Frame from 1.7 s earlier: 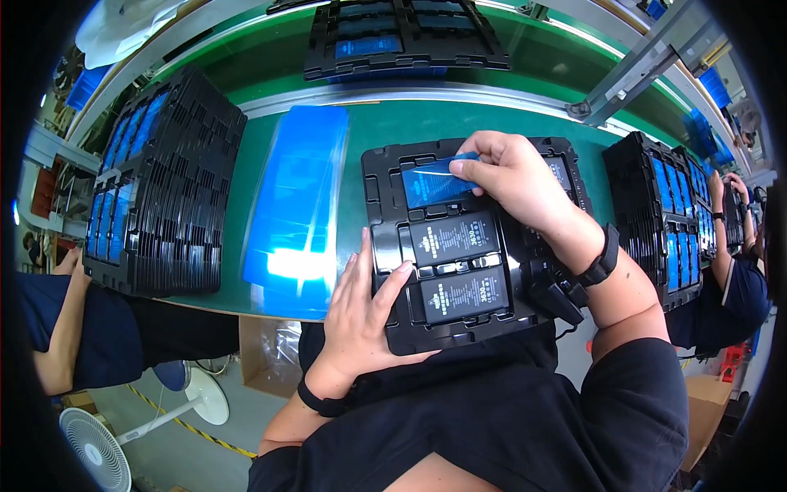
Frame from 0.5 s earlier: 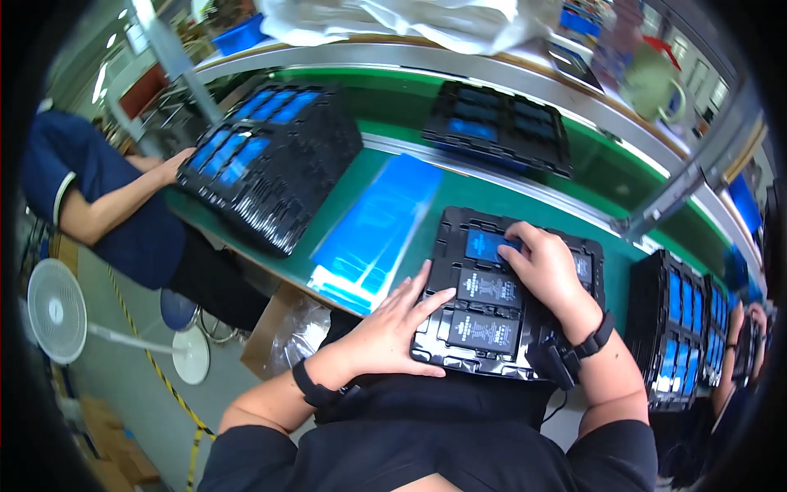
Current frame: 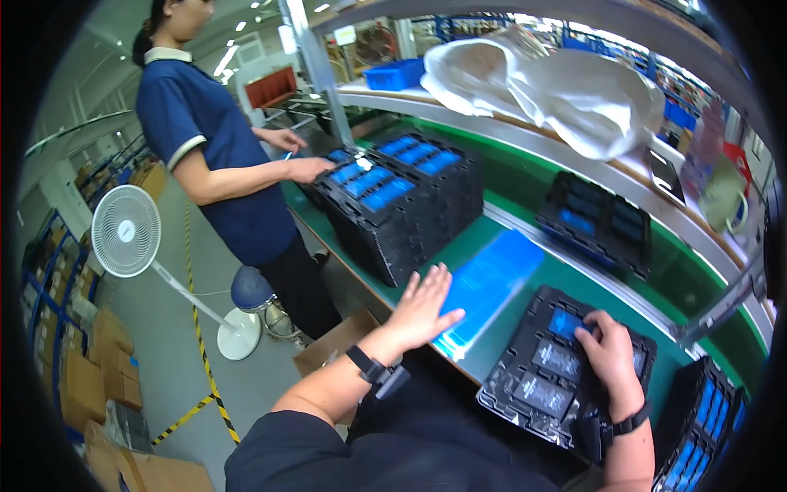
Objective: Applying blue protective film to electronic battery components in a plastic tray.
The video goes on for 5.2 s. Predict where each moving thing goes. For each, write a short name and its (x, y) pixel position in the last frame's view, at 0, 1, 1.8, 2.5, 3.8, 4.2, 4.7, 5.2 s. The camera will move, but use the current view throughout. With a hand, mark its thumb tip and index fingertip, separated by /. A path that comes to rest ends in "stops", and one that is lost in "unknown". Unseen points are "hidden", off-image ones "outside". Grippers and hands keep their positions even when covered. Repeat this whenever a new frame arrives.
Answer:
right hand: (578, 335)/(588, 324) (577, 337)/(587, 328) (579, 336)/(588, 328) (580, 338)/(590, 329) (469, 353)/(444, 332) (455, 387)/(451, 379) (515, 346)/(508, 317) (534, 390)/(533, 360)

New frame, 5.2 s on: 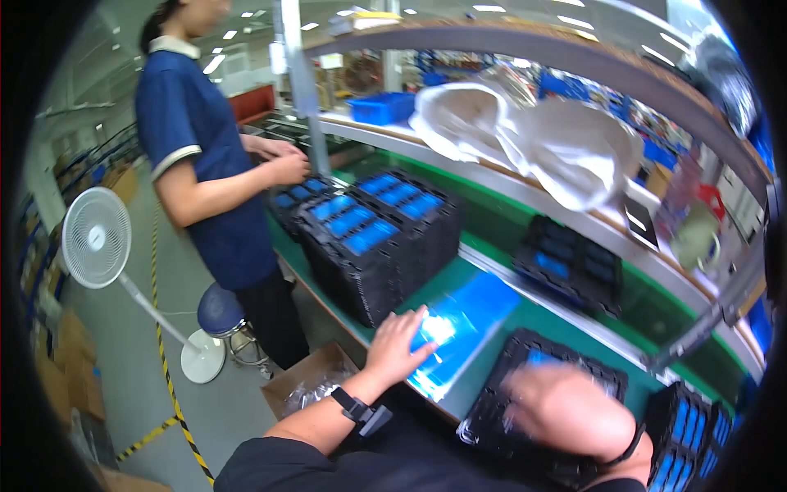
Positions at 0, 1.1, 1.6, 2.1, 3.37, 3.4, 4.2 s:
clear backing sheet with blue films: hidden (468, 327) (468, 327) (468, 327) (503, 365) (502, 364) (495, 370)
left hand: (435, 346)/(423, 307) (428, 339)/(420, 311) (431, 355)/(417, 311) (420, 337)/(411, 308) (483, 399)/(477, 342) (483, 399)/(476, 340) (472, 396)/(477, 384)
right hand: (523, 422)/(521, 395) (473, 444)/(484, 395) (463, 440)/(482, 392) (459, 439)/(481, 392) (477, 413)/(497, 357) (475, 414)/(496, 357) (488, 405)/(493, 387)

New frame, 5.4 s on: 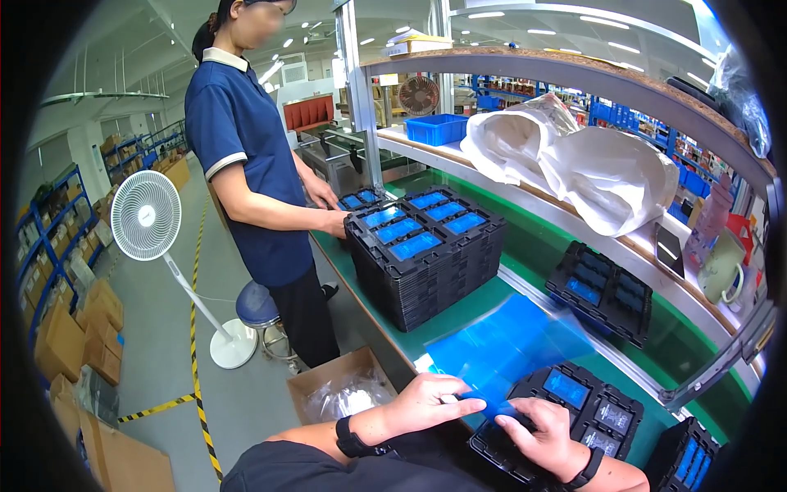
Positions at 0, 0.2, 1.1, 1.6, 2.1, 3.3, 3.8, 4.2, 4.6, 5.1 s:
clear backing sheet with blue films: (516, 373) (511, 380) (502, 392) (476, 397) (442, 364) (414, 389) (479, 365) (548, 350) (565, 348) (587, 309)
left hand: (476, 407)/(472, 403) (476, 416)/(474, 404) (464, 424)/(471, 421) (452, 422)/(457, 422) (411, 407)/(422, 417) (386, 404)/(413, 409) (474, 393)/(483, 374) (536, 379)/(543, 358) (564, 377)/(576, 356) (583, 341)/(593, 330)
right hand: (499, 421)/(507, 410) (501, 420)/(509, 410) (483, 424)/(492, 412) (569, 427)/(593, 398) (584, 434)/(608, 420) (579, 426)/(603, 416) (570, 439)/(598, 426) (568, 443)/(594, 427) (568, 443)/(594, 426) (625, 367)/(643, 338)

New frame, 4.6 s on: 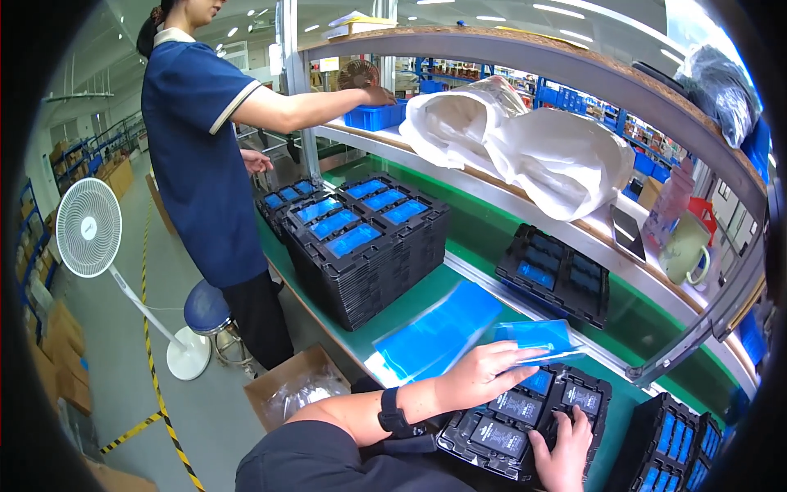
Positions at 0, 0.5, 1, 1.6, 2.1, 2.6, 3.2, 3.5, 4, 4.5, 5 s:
clear backing sheet with blue films: (531, 341) (553, 301) (561, 332) (546, 347) (528, 346) (544, 336) (537, 346) (543, 339) (547, 349) (548, 360) (560, 373)
blue protective film piece: hidden hidden hidden (567, 373) (602, 383) (583, 401) (583, 401) stops
left hand: (532, 372)/(543, 348) (552, 335)/(561, 324) (547, 353)/(555, 353) (535, 373)/(526, 364) (490, 283)/(528, 324) (493, 285)/(533, 329) (500, 288)/(534, 330) (500, 288)/(535, 334) (518, 307)/(536, 343) (531, 360)/(546, 360) (553, 376)/(575, 345)
right hand: (542, 432)/(567, 413) (597, 358)/(613, 327) (567, 373)/(590, 343) (598, 373)/(602, 369) (618, 386)/(622, 390) (596, 396)/(601, 398) (597, 397)/(601, 400) (596, 397)/(600, 400) (591, 401)/(601, 400) (571, 381)/(595, 344) (574, 382)/(575, 377)

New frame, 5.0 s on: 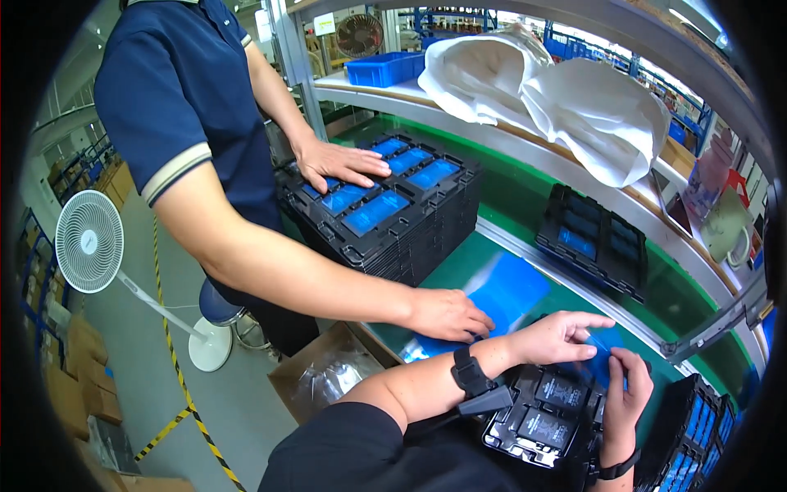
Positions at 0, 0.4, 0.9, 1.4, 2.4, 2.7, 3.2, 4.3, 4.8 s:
clear backing sheet with blue films: (599, 351) (605, 333) (622, 323) (555, 270) (564, 301) (554, 287) (567, 272) (576, 305) (582, 308)
blue protective film piece: hidden hidden hidden (589, 357) (561, 382) (563, 374) (560, 380) (556, 384) (552, 386)
left hand: (593, 354)/(613, 318) (591, 338)/(586, 351) (584, 312)/(572, 337) (508, 249)/(541, 274) (526, 270)/(547, 292) (511, 246)/(539, 271) (505, 246)/(539, 265) (503, 250)/(561, 274) (505, 251)/(560, 275)
right hand: (614, 361)/(615, 355) (609, 360)/(618, 350) (651, 359)/(653, 360) (604, 351)/(612, 351) (574, 367)/(582, 366) (575, 364)/(582, 363) (575, 368)/(581, 368) (570, 377)/(576, 377) (564, 381)/(573, 377)

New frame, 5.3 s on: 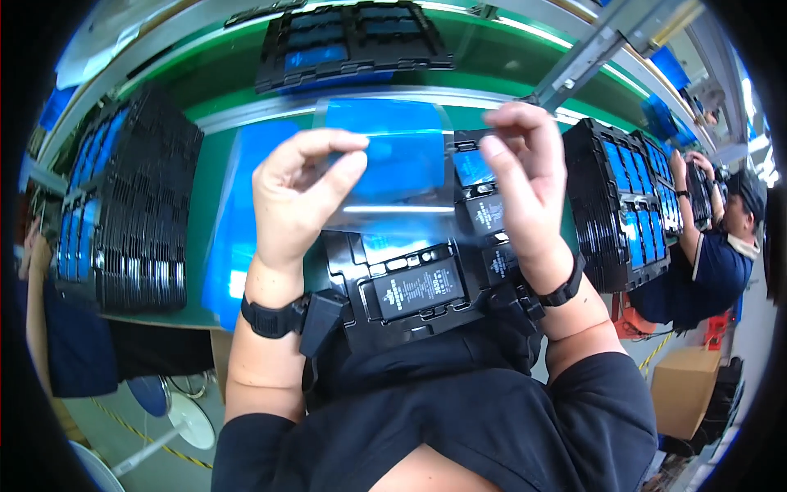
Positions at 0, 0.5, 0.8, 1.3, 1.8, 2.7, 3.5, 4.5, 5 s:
clear backing sheet with blue films: (385, 160) (393, 197) (364, 175) (368, 151) (360, 127) (382, 179) (380, 217) (300, 106) (340, 140)
blue protective film piece: hidden (377, 172) (511, 108) (488, 208) (489, 209) (488, 202) stops
blue protective film piece: hidden hidden hidden hidden hidden hidden (359, 180) (506, 234) (509, 254)
left hand: (356, 164)/(352, 142) (369, 173)/(362, 176) (248, 149)/(312, 167) (260, 138)/(300, 140) (264, 142)/(303, 141) (328, 173)/(330, 154) (340, 174)/(338, 134) (223, 137)/(280, 112) (240, 132)/(289, 124)
right hand: (477, 152)/(489, 119) (420, 186)/(414, 169) (535, 132)/(536, 124) (497, 200)/(506, 198) (494, 202)/(504, 197) (498, 142)/(521, 82) (390, 191)/(393, 169) (518, 226)/(525, 216) (516, 247)/(524, 240)

